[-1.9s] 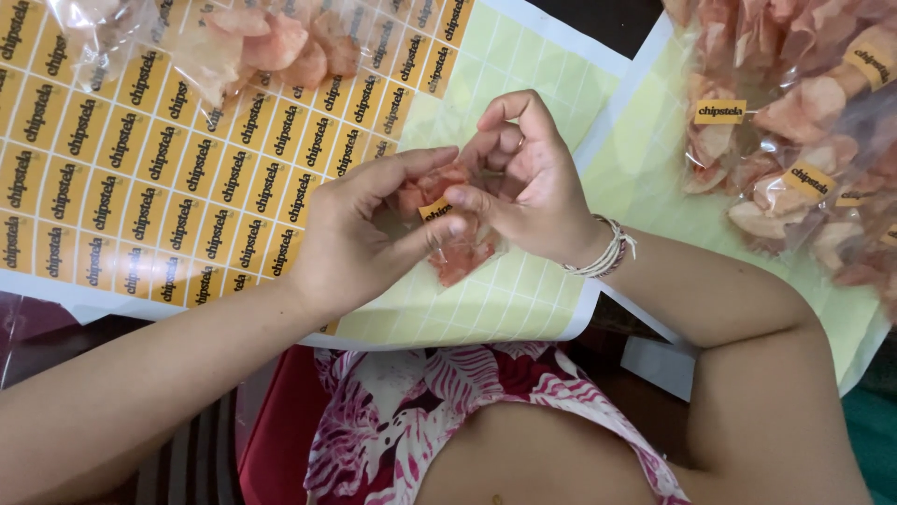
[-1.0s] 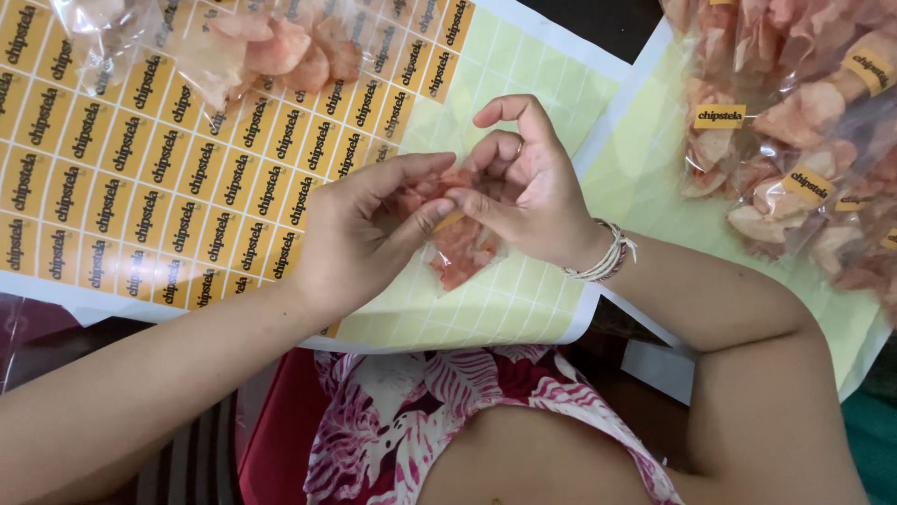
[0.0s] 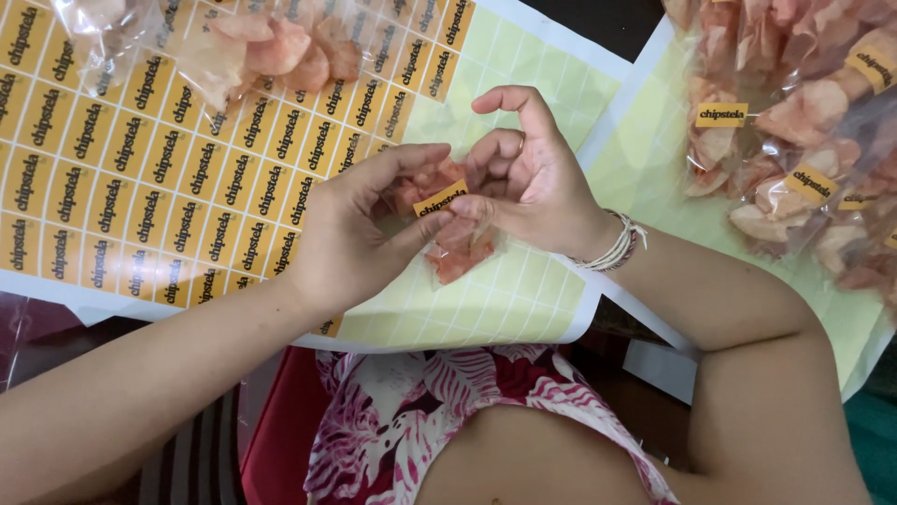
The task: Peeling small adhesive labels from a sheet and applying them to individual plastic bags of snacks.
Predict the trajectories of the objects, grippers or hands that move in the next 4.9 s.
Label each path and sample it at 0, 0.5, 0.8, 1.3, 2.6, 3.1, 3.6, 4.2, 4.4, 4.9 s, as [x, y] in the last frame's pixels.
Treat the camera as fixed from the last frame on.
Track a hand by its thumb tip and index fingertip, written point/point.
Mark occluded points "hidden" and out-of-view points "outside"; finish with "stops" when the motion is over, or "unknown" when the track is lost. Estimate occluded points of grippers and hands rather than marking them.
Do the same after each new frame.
left hand: [450, 217]/[444, 152] [444, 215]/[433, 127] [446, 219]/[421, 120] [452, 226]/[425, 122] [451, 239]/[416, 125] [439, 226]/[405, 120] [423, 221]/[435, 174] [378, 164]/[337, 58] [378, 166]/[336, 64] [396, 213]/[389, 126]

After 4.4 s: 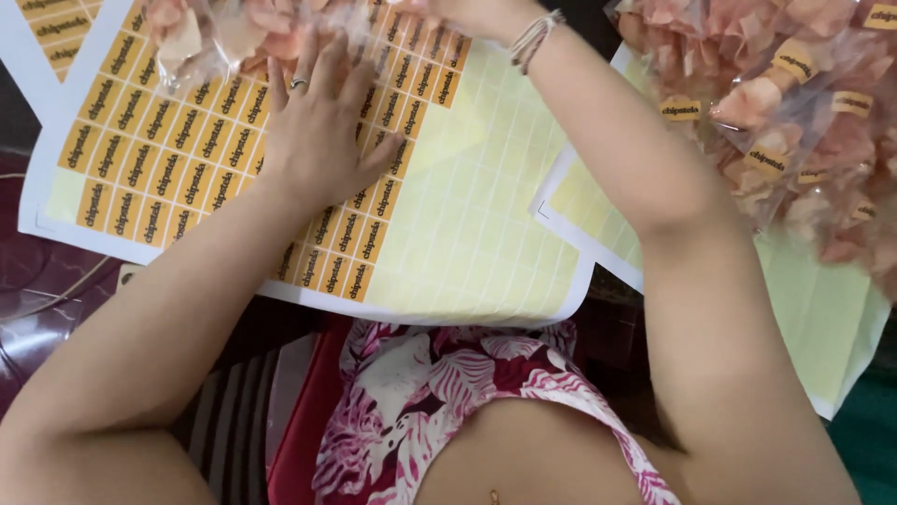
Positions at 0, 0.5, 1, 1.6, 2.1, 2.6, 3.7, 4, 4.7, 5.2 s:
yellow chipstela label: [446, 87] [446, 87] [446, 87] [446, 87] [446, 87] [446, 87] [448, 80] [453, 69] [459, 57] [461, 54]
small clear bag of pale chips: [406, 6] [437, 4] [468, 3] stops
left hand: [403, 132]/[372, 61] [417, 173]/[411, 106] [445, 158]/[415, 114] [451, 151]/[428, 109] [458, 139]/[436, 111] [456, 138]/[435, 117] [453, 146]/[431, 99] [455, 146]/[438, 100] [458, 143]/[434, 101] [448, 92]/[453, 89]
right hand: [400, 15]/[413, 27] [449, 112]/[437, 68] [451, 149]/[438, 89] [453, 138]/[447, 92] [455, 133]/[449, 97] [453, 122]/[452, 106] [449, 104]/[453, 101] [456, 91]/[458, 89] [464, 67]/[467, 75] [465, 66]/[468, 72]

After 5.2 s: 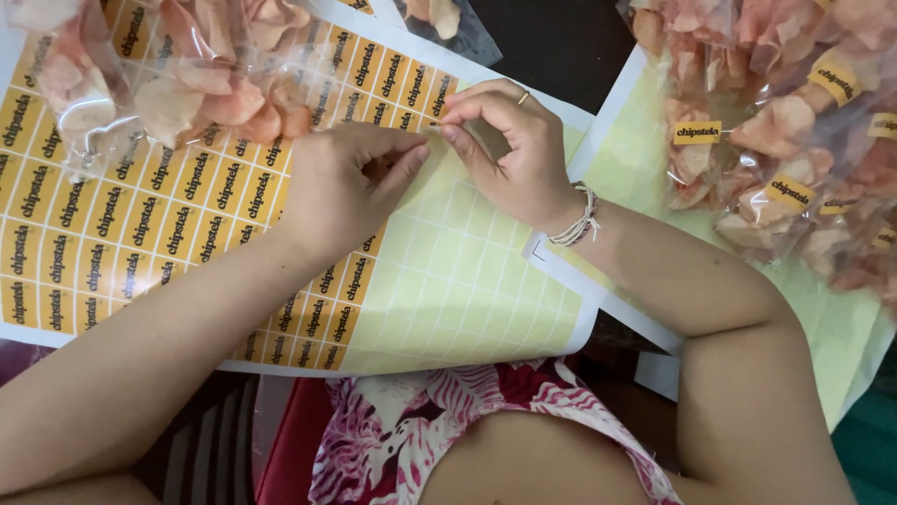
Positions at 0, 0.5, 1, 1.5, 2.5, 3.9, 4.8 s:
yellow chipstela label: [433, 129] [432, 130] [433, 130] [429, 143] outside hidden [487, 141]
small clear bag of pink-orange chips: hidden hidden hidden hidden outside [503, 174] [407, 224]
left hand: [423, 149]/[430, 141] [423, 144]/[430, 141] [424, 139]/[426, 140] [420, 136]/[422, 156] [477, 60]/[512, 12] [455, 250]/[494, 240] [450, 246]/[413, 230]
right hand: [442, 122]/[447, 124] [445, 125]/[447, 126] [446, 130]/[448, 133] [434, 148]/[439, 148] [603, 0]/[594, 4] [510, 82]/[607, 8] [502, 155]/[495, 125]

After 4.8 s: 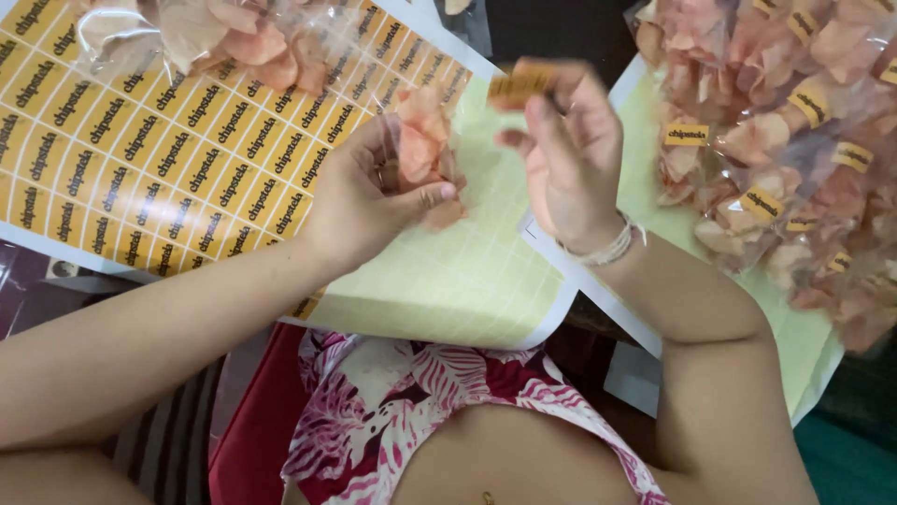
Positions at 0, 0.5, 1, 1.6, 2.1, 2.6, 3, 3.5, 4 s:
yellow chipstela label: [520, 87] [446, 151] [441, 158] stops
small clear bag of pink-orange chips: [423, 151] [415, 123] [413, 120] [411, 115] [411, 117] [410, 116] [413, 119] [413, 122] [413, 130]
left hand: [456, 190]/[425, 163] [447, 178]/[406, 94] [438, 169]/[418, 99] [421, 147]/[423, 101] [415, 143]/[424, 99] [425, 152]/[419, 96] [436, 159]/[427, 104] [430, 159]/[422, 103] [436, 165]/[423, 113]
right hand: [531, 104]/[530, 76] [465, 147]/[475, 153] [460, 160]/[467, 158] [458, 160]/[463, 156] [456, 161]/[461, 157] [456, 161]/[462, 154] [458, 160]/[464, 153] [456, 162]/[463, 159] [454, 163]/[462, 160]

